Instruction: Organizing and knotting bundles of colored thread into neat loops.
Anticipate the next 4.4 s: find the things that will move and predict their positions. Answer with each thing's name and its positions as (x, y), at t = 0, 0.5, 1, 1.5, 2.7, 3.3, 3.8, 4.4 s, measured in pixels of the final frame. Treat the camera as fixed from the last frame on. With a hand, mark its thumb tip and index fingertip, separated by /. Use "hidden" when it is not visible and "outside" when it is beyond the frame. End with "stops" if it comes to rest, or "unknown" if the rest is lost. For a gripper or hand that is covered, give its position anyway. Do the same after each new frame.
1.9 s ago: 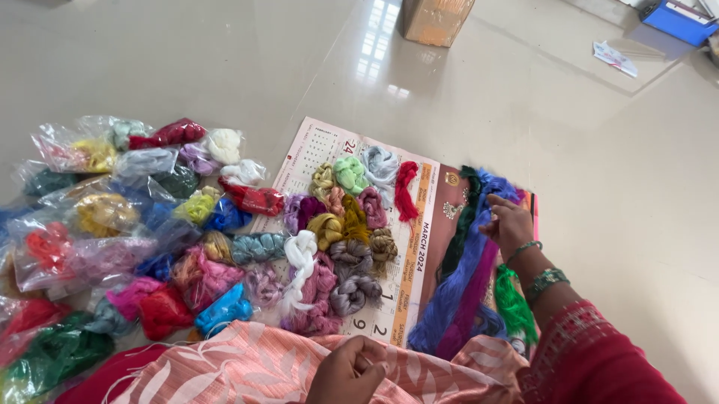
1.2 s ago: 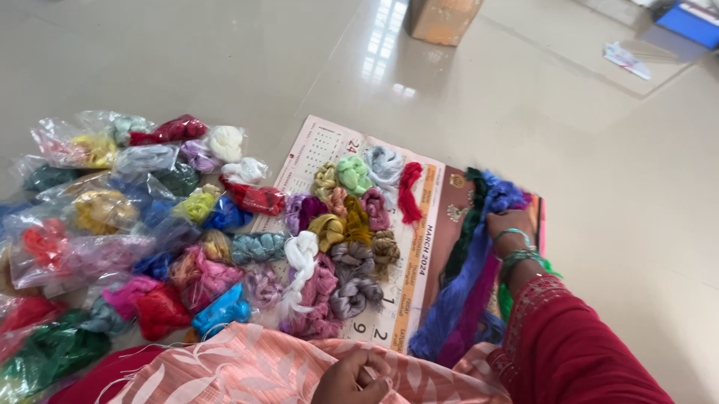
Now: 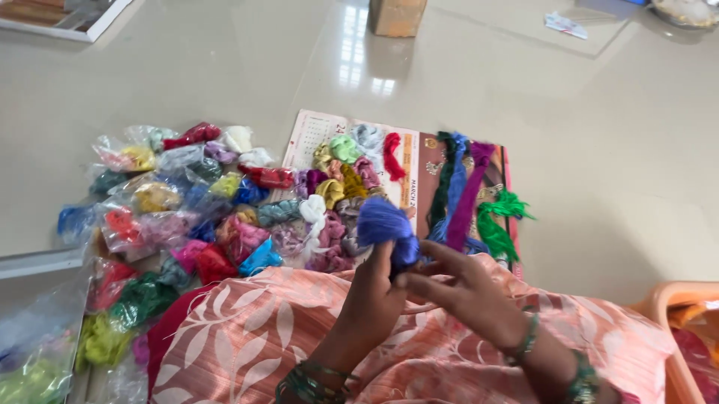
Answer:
violet-blue thread bundle: (391, 238) (469, 251) (468, 271) (480, 281) (482, 191) (472, 186) (457, 192) (475, 182)
left hand: (411, 265)/(405, 238) (441, 277)/(431, 216) (453, 286)/(446, 283) (478, 297)/(469, 275) (377, 278)/(364, 245) (465, 196)/(457, 168) (373, 273)/(357, 250) (426, 212)/(420, 203)
right hand: (413, 278)/(404, 248) (503, 224)/(491, 220) (475, 303)/(457, 230) (486, 307)/(467, 277) (484, 149)/(487, 144) (471, 209)/(464, 188) (498, 187)/(492, 159) (509, 170)/(511, 147)

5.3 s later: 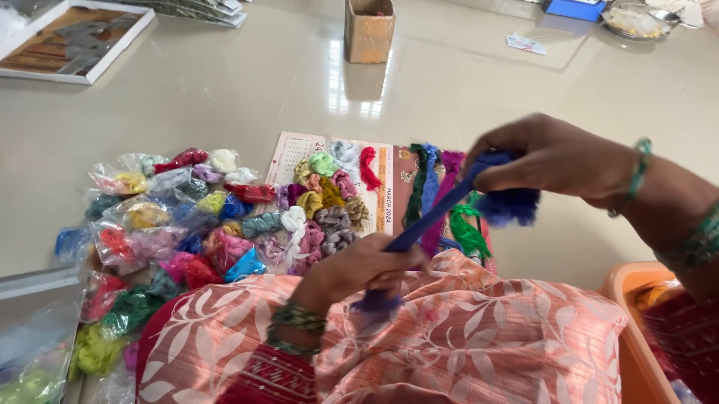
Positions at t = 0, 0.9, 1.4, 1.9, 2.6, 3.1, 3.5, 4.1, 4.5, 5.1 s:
violet-blue thread bundle: (447, 204) (428, 273) (410, 285) (424, 290) (440, 264) (438, 268) (434, 290) stops
left hand: (416, 256)/(422, 273) (411, 244)/(444, 297) (388, 229)/(452, 277) (427, 275)/(441, 300) (440, 274)/(442, 261) (435, 275)/(427, 238) (437, 274)/(438, 276) (436, 294)/(446, 280) (429, 292)/(430, 290) (439, 301)/(447, 299)
right hand: (473, 182)/(466, 180) (468, 260)/(466, 255) (457, 295)/(436, 308) (457, 287)/(426, 261) (456, 282)/(467, 272) (465, 269)/(454, 246) (469, 268)/(450, 266) (473, 270)/(454, 269) (471, 264)/(456, 246) (458, 270)/(444, 244)

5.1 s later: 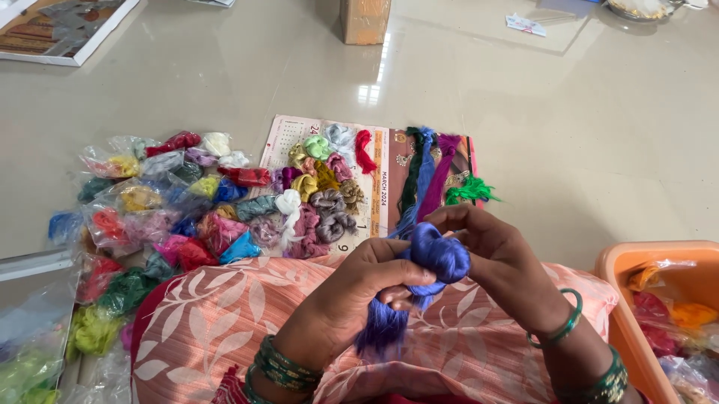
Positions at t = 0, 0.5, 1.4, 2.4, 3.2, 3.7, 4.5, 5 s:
violet-blue thread bundle: (425, 267) (432, 248) (451, 241) (426, 218) (427, 232) (391, 217) (416, 206) (417, 213)
left hand: (426, 279)/(434, 277) (430, 268)/(439, 253) (435, 276)/(439, 259) (438, 265)/(426, 204) (379, 292)/(384, 259) (384, 234)/(381, 221) (384, 233)/(376, 214) (426, 240)/(414, 199)
right hand: (445, 249)/(431, 224) (454, 262)/(453, 227) (503, 222)/(484, 201) (447, 220)/(421, 199) (471, 218)/(457, 195) (424, 198)/(410, 176) (441, 188)/(432, 166) (426, 201)/(416, 176)

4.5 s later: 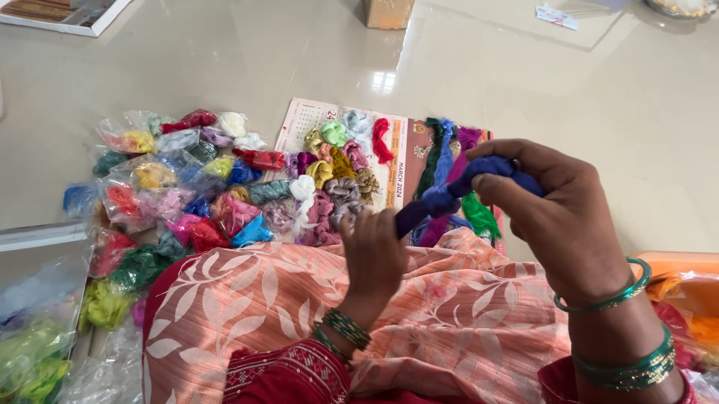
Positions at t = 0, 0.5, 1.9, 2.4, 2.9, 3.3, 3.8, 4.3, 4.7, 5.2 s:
violet-blue thread bundle: (444, 200) (446, 207) (421, 262) (433, 252) (447, 251) (447, 257) (446, 256) (440, 256) (436, 262) (449, 255)
left hand: (405, 224)/(398, 205) (451, 235)/(440, 192) (399, 216)/(438, 274) (431, 270)/(441, 260) (444, 258)/(439, 213) (446, 250)/(452, 245) (443, 256)/(437, 225) (440, 249)/(440, 244) (434, 238)/(447, 247) (434, 233)/(439, 244)
right hand: (478, 184)/(469, 160) (463, 195)/(452, 169) (459, 255)/(440, 249) (456, 284)/(447, 264) (472, 258)/(460, 264) (469, 249)/(459, 223) (478, 257)/(457, 252) (473, 248)/(458, 233) (466, 251)/(450, 242) (484, 248)/(460, 242)

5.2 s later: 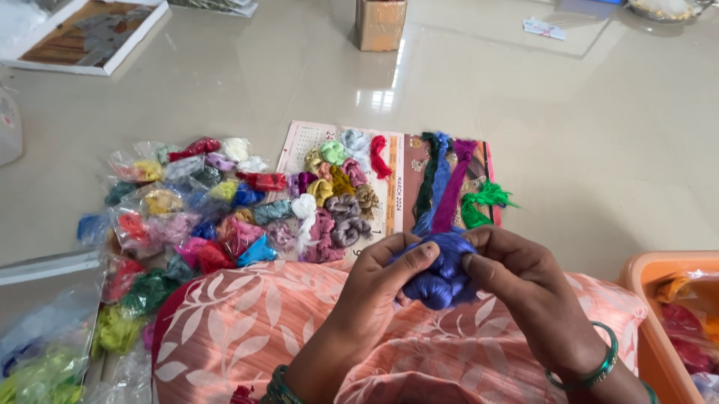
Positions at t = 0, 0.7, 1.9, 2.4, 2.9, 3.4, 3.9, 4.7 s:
violet-blue thread bundle: (440, 269) (427, 268) (415, 257) (417, 255) (409, 243) (419, 243) (428, 253) (440, 278)
left hand: (424, 248)/(431, 258) (416, 243)/(424, 256) (431, 250)/(417, 255) (393, 232)/(411, 234) (429, 241)/(413, 228) (408, 239)/(415, 232) (405, 233)/(423, 235) (436, 270)/(453, 248)
right hand: (474, 260)/(452, 256) (462, 256)/(435, 248) (426, 282)/(432, 244) (437, 277)/(442, 231) (422, 270)/(431, 226) (432, 281)/(438, 236) (453, 277)/(464, 256) (477, 279)/(469, 249)

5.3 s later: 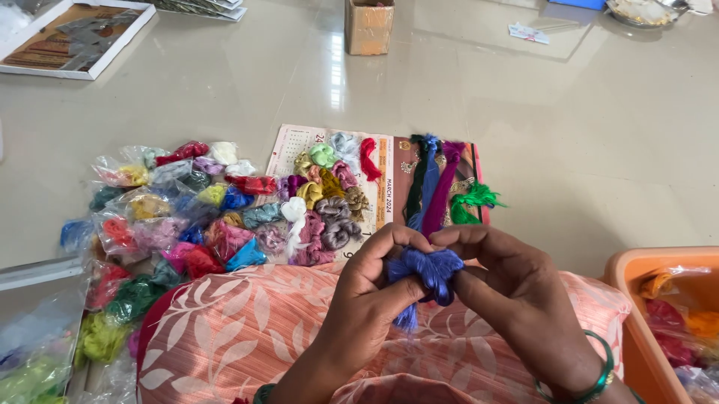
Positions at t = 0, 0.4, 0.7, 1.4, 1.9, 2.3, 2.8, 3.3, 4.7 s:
violet-blue thread bundle: (424, 276) (420, 280) (426, 275) (389, 255) (362, 231) (374, 185) (364, 177) stops
dark green thread bundle: (416, 183) (416, 183) (416, 183) (416, 183) (416, 183) (416, 183) (416, 183) (404, 173) (360, 215)
left hand: (428, 279)/(428, 250) (428, 280)/(420, 266) (423, 280)/(414, 261) (386, 256)/(378, 234) (317, 233)/(320, 229) (328, 244)/(333, 242) (330, 267)/(334, 265) (334, 267)/(336, 265) (391, 239)/(392, 190)
right hand: (457, 276)/(441, 246) (451, 277)/(434, 257) (468, 264)/(443, 248) (399, 258)/(391, 229) (362, 245)/(359, 223) (385, 193)/(380, 182) (412, 165)/(413, 153) (385, 169)/(388, 154) (379, 239)/(371, 221)

